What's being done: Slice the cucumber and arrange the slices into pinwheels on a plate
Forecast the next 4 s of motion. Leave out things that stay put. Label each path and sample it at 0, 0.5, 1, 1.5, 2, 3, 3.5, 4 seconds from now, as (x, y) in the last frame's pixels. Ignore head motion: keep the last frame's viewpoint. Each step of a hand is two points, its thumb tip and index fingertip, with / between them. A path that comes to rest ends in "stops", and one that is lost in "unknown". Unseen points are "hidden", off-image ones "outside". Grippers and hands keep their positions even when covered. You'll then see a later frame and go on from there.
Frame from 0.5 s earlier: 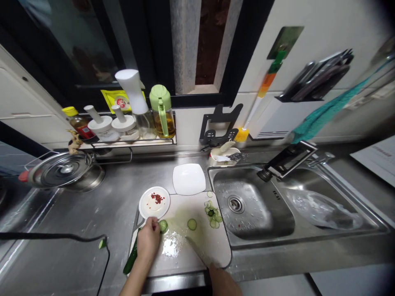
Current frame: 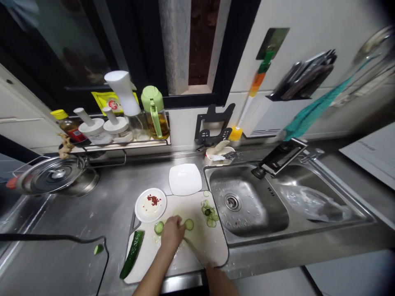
kitchen knife: (197, 253) (197, 253) (197, 251) (195, 247) (192, 243) (197, 251) (195, 250) hidden
cucumber slice: (189, 224) (190, 225) (180, 231) (179, 232) (180, 232) (160, 226) stops
left hand: (181, 225)/(181, 224) (184, 224)/(186, 224) (174, 229)/(177, 233) (173, 231)/(176, 234) (173, 230)/(176, 233) (154, 227)/(156, 228) (156, 231)/(157, 227) (162, 245)/(163, 241)

